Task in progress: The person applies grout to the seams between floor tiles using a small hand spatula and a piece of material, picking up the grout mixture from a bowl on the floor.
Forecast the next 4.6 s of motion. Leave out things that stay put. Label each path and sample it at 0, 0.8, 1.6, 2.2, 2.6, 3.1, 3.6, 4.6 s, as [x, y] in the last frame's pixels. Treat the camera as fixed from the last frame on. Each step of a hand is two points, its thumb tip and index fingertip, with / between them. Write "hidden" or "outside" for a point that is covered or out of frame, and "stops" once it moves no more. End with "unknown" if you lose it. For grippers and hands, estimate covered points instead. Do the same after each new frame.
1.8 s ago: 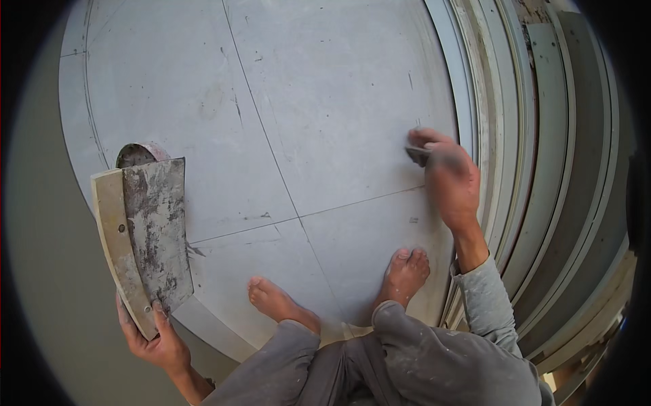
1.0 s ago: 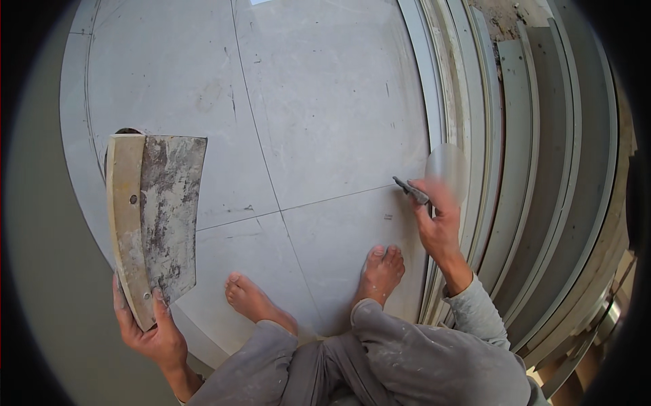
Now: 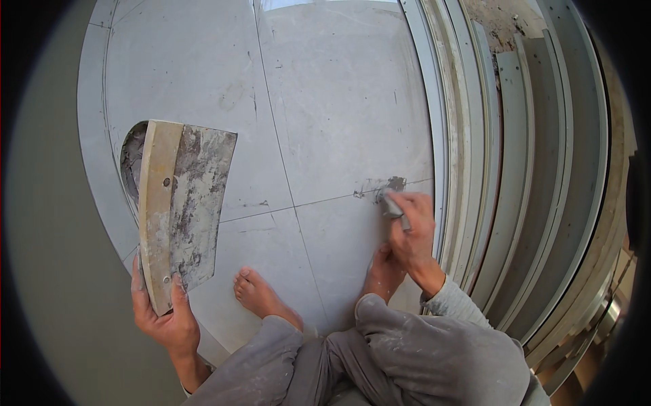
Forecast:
wide scraper with wooden grip: [185, 208] [189, 213] [147, 249] [159, 262] [149, 268] [140, 282] [142, 291] hidden
small gray rubber grout spreader: [393, 206] [386, 208] [296, 222] [301, 226] [266, 237] [249, 260] [262, 270] [243, 322]
left hand: [170, 279]/[135, 253] [175, 284]/[141, 258] [147, 312]/[119, 293] [167, 331]/[133, 316] [158, 335]/[125, 318] [146, 334]/[121, 318] [151, 342]/[125, 328] unknown
right hand: [397, 215]/[388, 194] [387, 216]/[381, 194] [315, 235]/[300, 228] [324, 236]/[322, 232] [290, 248]/[287, 243] [260, 272]/[245, 262] [278, 280]/[258, 273] [283, 332]/[272, 326]

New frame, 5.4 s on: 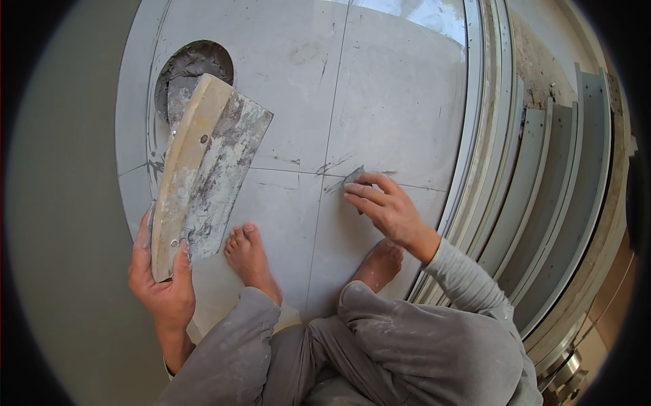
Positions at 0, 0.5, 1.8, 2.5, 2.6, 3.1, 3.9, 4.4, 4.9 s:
wide scraper with wooden grip: [207, 173] [178, 198] [170, 211] [169, 197] [175, 196] [250, 167] [246, 179] [130, 252] [99, 291]
small gray rubber grout spreader: [355, 187] [347, 191] [341, 191] [399, 220] [410, 201] [399, 206] [406, 194] [287, 258] [244, 262]
left hand: [177, 245]/[148, 211] [159, 272]/[129, 239] [152, 286]/[120, 252] [151, 270]/[124, 239] [155, 271]/[129, 239] [208, 253]/[176, 208] [207, 269]/[171, 224] [130, 316]/[99, 286] [109, 337]/[84, 315]
right hand: [365, 206]/[351, 193] [365, 208]/[354, 203] [359, 205]/[352, 201] [405, 221]/[395, 212] [419, 212]/[409, 201] [403, 219]/[408, 198] [403, 203]/[408, 184] [305, 259]/[287, 244] [267, 281]/[248, 270]

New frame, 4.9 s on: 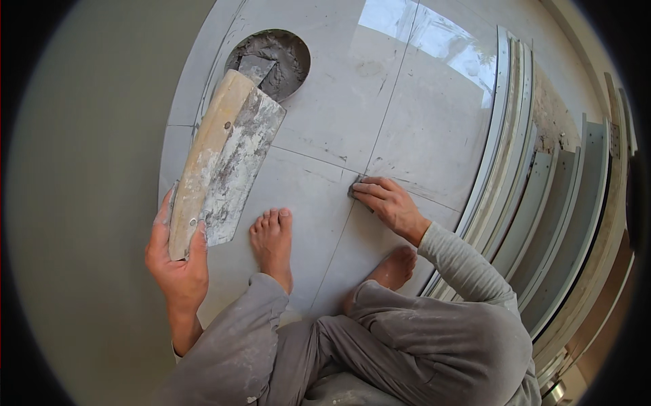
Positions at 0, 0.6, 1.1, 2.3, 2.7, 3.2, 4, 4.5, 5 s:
wide scraper with wooden grip: [225, 162] [191, 205] [165, 252] [125, 254] [129, 261] [136, 265] [134, 274] [131, 272] [130, 261]
small gray rubber grout spreader: [357, 188] [345, 210] [260, 196] [126, 161] [149, 178] [134, 179] [135, 181] [139, 185] [130, 169]
left hand: [196, 226]/[172, 190] [178, 258]/[156, 229] [152, 285]/[138, 257] [123, 282]/[116, 265] [127, 288]/[120, 272] [134, 292]/[127, 275] [134, 301]/[126, 284] [129, 297]/[123, 282] [126, 286]/[120, 271]
right hand: [372, 206]/[358, 194] [358, 223]/[338, 213] [273, 199]/[262, 190] [132, 161]/[129, 161] [150, 176]/[152, 175] [136, 175]/[134, 175] [137, 175]/[135, 178] [145, 189]/[142, 189] [134, 165]/[133, 165]

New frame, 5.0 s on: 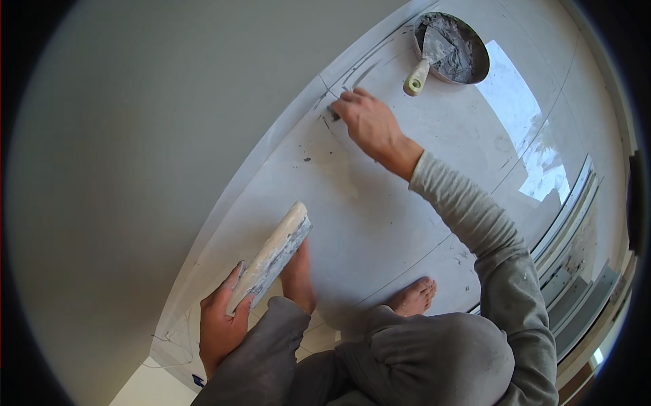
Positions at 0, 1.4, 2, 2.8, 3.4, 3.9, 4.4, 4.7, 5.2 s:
wide scraper with wooden grip: [272, 257] [309, 220] [313, 221] [320, 216] [324, 214] [329, 217] [326, 217] [335, 224] [396, 218]
small gray rubber grout spreader: [336, 111] [384, 75] [380, 78] [388, 81] [394, 65] [400, 66] [394, 72] [412, 157] [481, 260]
left hand: [248, 298]/[237, 265] [309, 245]/[295, 212] [315, 246]/[300, 212] [323, 240]/[309, 206] [328, 236]/[313, 203] [333, 240]/[319, 207] [327, 245]/[317, 209] [340, 253]/[325, 219] [400, 248]/[388, 218]
right hand: [351, 111]/[345, 110] [377, 78]/[383, 61] [376, 80]/[380, 63] [385, 82]/[385, 69] [391, 67]/[395, 59] [400, 69]/[401, 63] [392, 78]/[395, 69] [412, 162]/[409, 150] [487, 276]/[485, 265]

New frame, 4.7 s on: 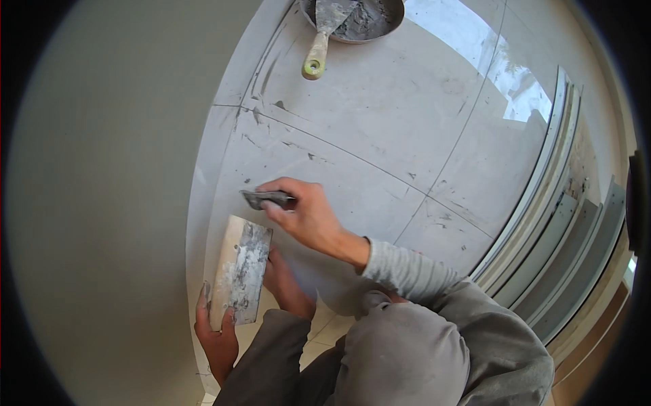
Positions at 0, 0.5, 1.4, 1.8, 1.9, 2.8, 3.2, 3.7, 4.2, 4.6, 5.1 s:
wide scraper with wooden grip: [242, 272] [293, 209] [301, 173] [306, 171] [304, 175] [311, 177] stops
small gray rubber grout spreader: [264, 199] [422, 270] [480, 281] [497, 280] [520, 263] [381, 338] [421, 295] [427, 306] [408, 315] [481, 265] [488, 322]
round metal bowl of grout: [352, 8] [352, 8] [352, 8] [352, 8] [352, 8] [352, 8] [352, 8] [352, 8] [352, 8] [378, 7] [395, 41]
putty knife with green-tipped handle: [322, 35] [322, 35] [322, 35] [322, 35] [322, 35] [322, 35] [322, 35] [322, 35] [322, 35] [357, 30] [373, 65]
left hand: [228, 315]/[206, 289] [283, 300]/[262, 272] [344, 283]/[320, 262] [374, 269]/[347, 256] [384, 277]/[358, 263] [261, 352]/[252, 335] [381, 357]/[379, 333] [349, 312]/[359, 306] [338, 62]/[323, 64] [440, 92]/[431, 92] [459, 152]/[443, 144]
right hand: [266, 206]/[260, 191] [436, 284]/[427, 275] [478, 293]/[480, 280] [490, 290]/[493, 278] [509, 275]/[516, 261] [392, 343]/[383, 338] [432, 302]/[422, 295] [429, 316]/[422, 305] [411, 330]/[407, 322] [479, 277]/[481, 268] [483, 328]/[486, 323]

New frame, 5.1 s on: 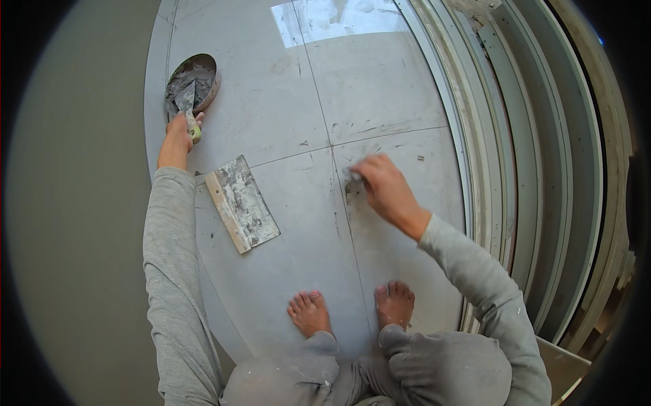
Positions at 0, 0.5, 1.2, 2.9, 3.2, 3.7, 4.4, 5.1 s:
wide scraper with wooden grip: [242, 204] [242, 204] [242, 204] [309, 260] [321, 249] stops
small gray rubber grout spreader: [357, 176] [339, 223] [295, 177] [249, 312] [279, 303] [261, 286] [267, 248] [297, 215]
round metal bowl of grout: [192, 86] [210, 82] [231, 130] stops
putty knife with green-tipped handle: [189, 110] [203, 111] [234, 168] [234, 168] [234, 168] [234, 168] [234, 168] [215, 182]
left hand: [179, 112]/[184, 115] [198, 112]/[203, 114] [208, 188]/[204, 182] [270, 324]/[238, 309] [232, 298]/[237, 294] [217, 285]/[219, 286] [192, 170]/[188, 175] [193, 206]/[194, 208]
right hand: [365, 188]/[351, 178] [351, 227]/[338, 220] [315, 183]/[298, 177] [253, 312]/[248, 310] [280, 301]/[275, 296] [264, 283]/[261, 281] [272, 244]/[266, 243] [301, 212]/[294, 207]

